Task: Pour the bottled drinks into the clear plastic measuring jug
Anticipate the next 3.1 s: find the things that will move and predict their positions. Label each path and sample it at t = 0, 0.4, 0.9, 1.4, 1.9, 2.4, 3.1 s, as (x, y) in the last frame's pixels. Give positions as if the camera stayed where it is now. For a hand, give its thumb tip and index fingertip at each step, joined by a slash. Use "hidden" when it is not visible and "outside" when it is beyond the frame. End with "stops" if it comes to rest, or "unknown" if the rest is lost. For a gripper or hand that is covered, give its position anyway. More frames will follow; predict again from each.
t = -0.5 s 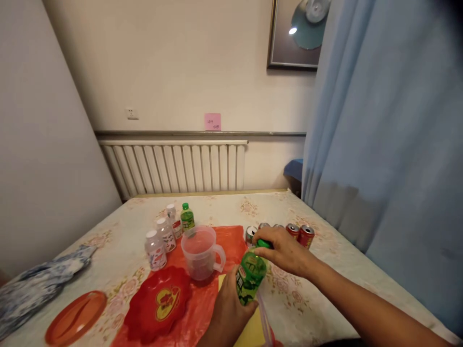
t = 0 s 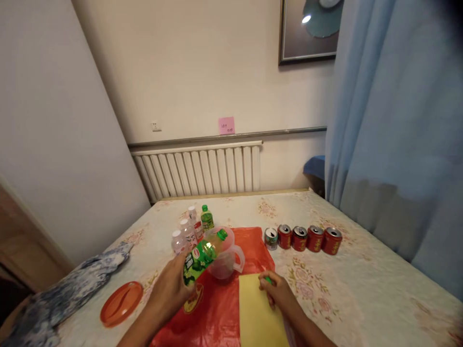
green tea bottle: (198, 260) (182, 251) (184, 241) (188, 237) (189, 234) (189, 235) (193, 281)
green bottle cap: (268, 280) (270, 301) (273, 302) (270, 303) (270, 300) (270, 300) (248, 277)
left hand: (188, 279)/(194, 252) (162, 262)/(176, 245) (167, 240)/(179, 235) (179, 230)/(185, 230) (180, 228)/(187, 225) (180, 230)/(187, 227) (187, 302)/(194, 271)
right hand: (260, 278)/(260, 280) (263, 299)/(263, 303) (265, 299)/(264, 302) (269, 298)/(264, 297) (269, 298)/(264, 296) (268, 298)/(264, 297) (248, 282)/(244, 272)

